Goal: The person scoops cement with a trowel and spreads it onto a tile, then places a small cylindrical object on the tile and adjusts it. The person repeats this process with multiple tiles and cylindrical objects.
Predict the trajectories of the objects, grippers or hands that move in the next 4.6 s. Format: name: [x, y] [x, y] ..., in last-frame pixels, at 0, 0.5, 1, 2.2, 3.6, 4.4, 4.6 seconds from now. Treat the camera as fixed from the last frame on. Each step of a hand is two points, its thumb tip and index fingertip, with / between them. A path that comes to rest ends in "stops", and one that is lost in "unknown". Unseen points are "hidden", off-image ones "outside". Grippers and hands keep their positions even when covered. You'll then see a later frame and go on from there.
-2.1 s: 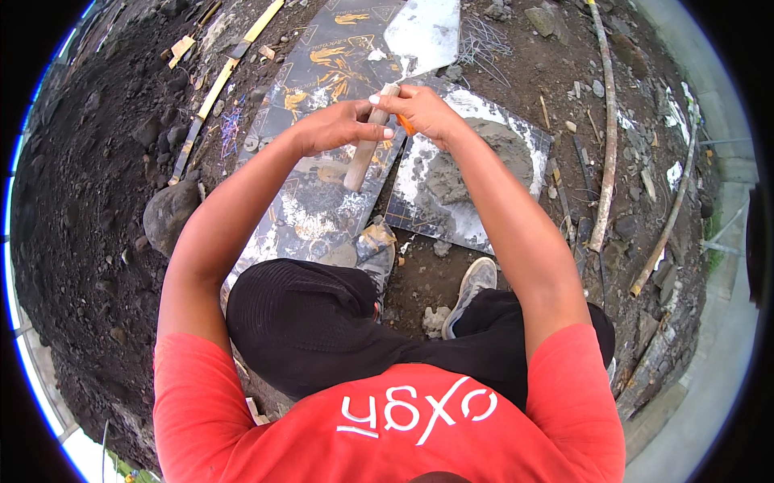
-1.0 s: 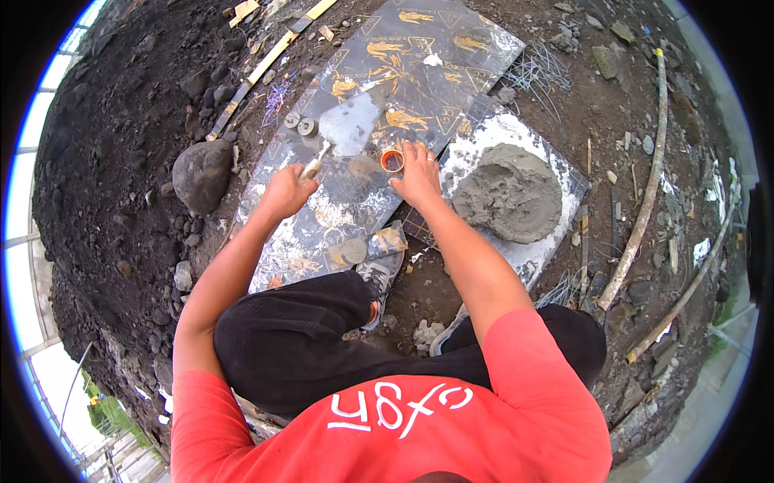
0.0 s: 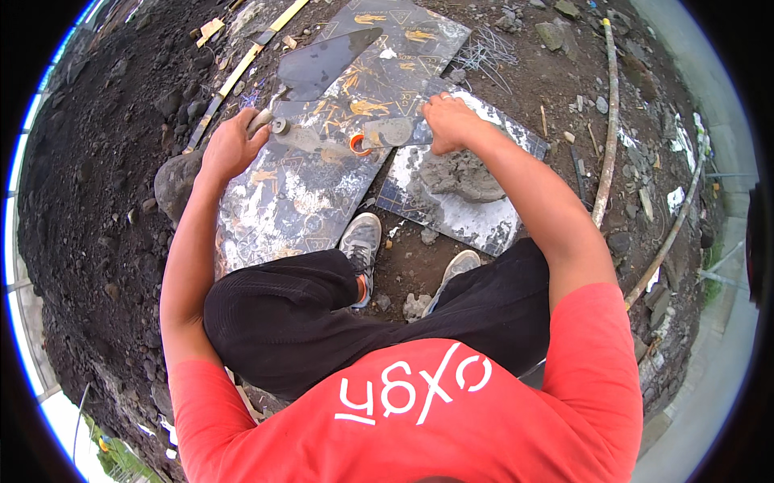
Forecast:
large pointed trowel with wooden handle: [296, 82] [350, 144] [368, 158] [370, 199] [323, 185] [361, 195] [368, 181]
small cement-stained scraper: [397, 130] [531, 119] [533, 124] [541, 162] [540, 173] [498, 214] [496, 212]
left hand: [267, 127]/[256, 120] [309, 165]/[305, 156] [331, 165]/[333, 162] [343, 214]/[332, 219] [302, 218]/[300, 225] [333, 223]/[323, 218] [346, 206]/[336, 204]
right hand: [440, 144]/[434, 116] [544, 151]/[558, 131] [546, 168]/[558, 143] [557, 205]/[569, 191] [524, 199]/[539, 207] [514, 208]/[527, 213] [530, 195]/[536, 202]

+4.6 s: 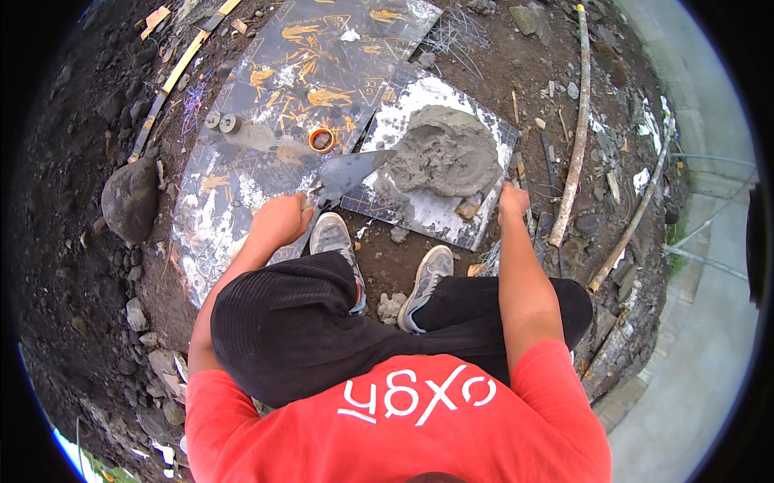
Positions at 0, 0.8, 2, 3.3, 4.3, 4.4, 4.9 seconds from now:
large pointed trowel with wooden handle: [331, 181] [340, 179] [348, 197] [254, 173] [286, 202] [273, 203] [261, 191]
left hand: [310, 211]/[298, 208] [318, 209]/[305, 202] [321, 218]/[309, 227] [236, 216]/[225, 199] [270, 234]/[270, 244] [254, 234]/[251, 247] [239, 223]/[233, 239]
right hand: [501, 184]/[506, 189] [523, 155]/[522, 159] [454, 176]/[454, 175] [319, 157]/[326, 131] stops

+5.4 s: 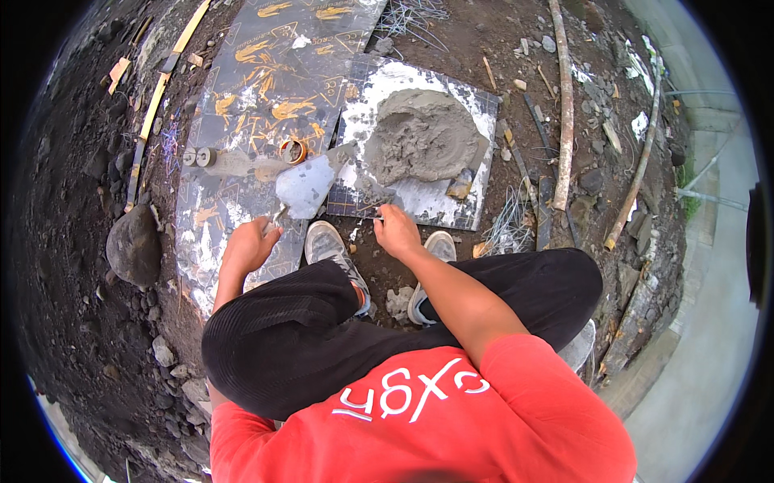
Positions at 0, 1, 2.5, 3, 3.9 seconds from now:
large pointed trowel with wooden handle: [299, 192] [343, 199] [254, 211] [264, 214] [264, 211]
left hand: [279, 230]/[265, 233] [321, 224]/[309, 237] [247, 252]/[237, 237] [258, 248]/[249, 236] [263, 253]/[263, 263]
right hand: [377, 220]/[382, 212] [428, 224]/[440, 224] [318, 181]/[319, 152] [306, 162]/[291, 135] [310, 162]/[307, 139]

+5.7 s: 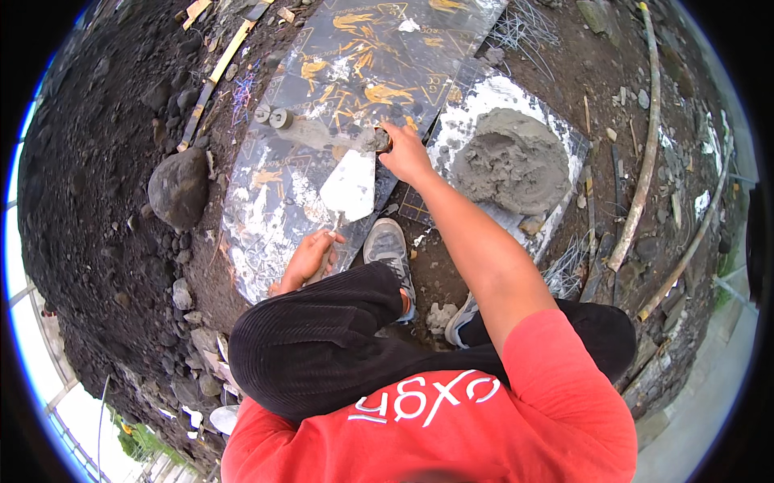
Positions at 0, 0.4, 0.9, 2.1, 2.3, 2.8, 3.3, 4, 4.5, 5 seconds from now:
large pointed trowel with wooden handle: [346, 196] [320, 197] [339, 190] [344, 212] [355, 209] [312, 188] [347, 185] [340, 170] [331, 193] [321, 195]
left hand: [332, 234]/[341, 241] [313, 240]/[316, 246] [333, 235]/[333, 234] [327, 244]/[316, 259] [334, 242]/[327, 255] [305, 229]/[291, 223] [323, 217]/[328, 227] [317, 201]/[310, 213] [309, 226]/[306, 236] [301, 226]/[296, 242]
right hand: [384, 152]/[386, 125] [383, 154]/[386, 124] [390, 167]/[364, 137] [408, 178]/[405, 153] [405, 176]/[401, 151] [392, 161]/[391, 135] [404, 171]/[391, 143] stops

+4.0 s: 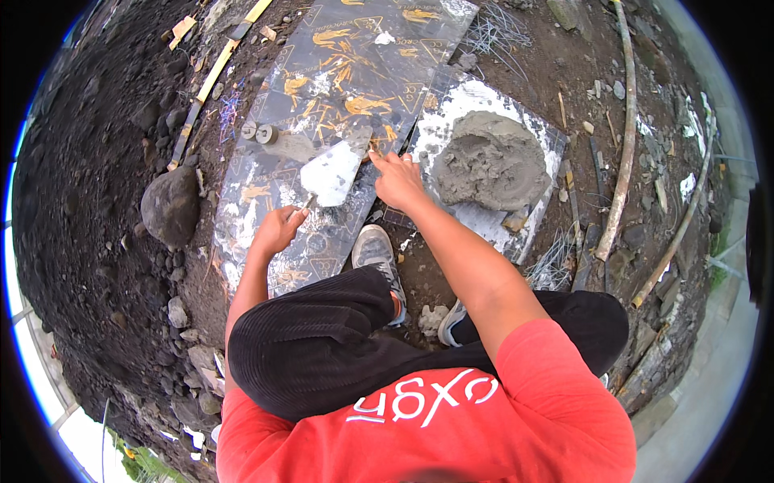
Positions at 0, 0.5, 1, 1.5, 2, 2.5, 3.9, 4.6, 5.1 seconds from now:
large pointed trowel with wooden handle: [325, 181] [317, 204] [308, 206] [307, 190] [412, 150] [529, 102] [596, 117] [582, 114] [563, 117]
left hand: [305, 212]/[299, 224] [298, 237]/[296, 247] [291, 238]/[287, 254] [293, 227]/[293, 237] [382, 199]/[383, 193] [371, 165]/[358, 138] stops
right hand: [384, 180]/[372, 154] [386, 178]/[372, 153] [387, 177]/[373, 154] [382, 178]/[376, 149] [390, 184]/[385, 185] [509, 142]/[506, 142] [579, 159]/[572, 156] [569, 158]/[562, 157] [554, 165]/[550, 164]

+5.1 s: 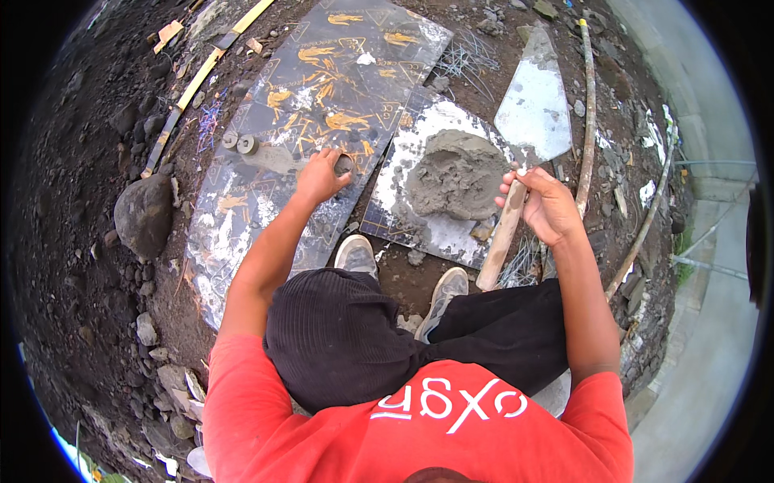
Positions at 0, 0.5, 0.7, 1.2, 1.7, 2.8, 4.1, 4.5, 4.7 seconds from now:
large pointed trowel with wooden handle: [530, 130] [491, 143] [425, 142] [370, 155] [362, 174] [337, 213] [310, 216] [309, 216] [304, 220]
left hand: [346, 175]/[337, 151] [377, 197]/[370, 176] [403, 209]/[404, 208] [331, 191]/[332, 177] [327, 208]/[324, 198] [312, 260]/[311, 253] [296, 254]/[297, 258] [295, 257]/[294, 255] [290, 260]/[289, 258]
right hand: [522, 172]/[518, 173] [477, 182]/[474, 181] [402, 179]/[401, 178] [455, 261]/[454, 242] [480, 253]/[480, 229] [484, 263]/[486, 233] [483, 260]/[485, 232] [372, 216]/[370, 188] [347, 176]/[344, 151]

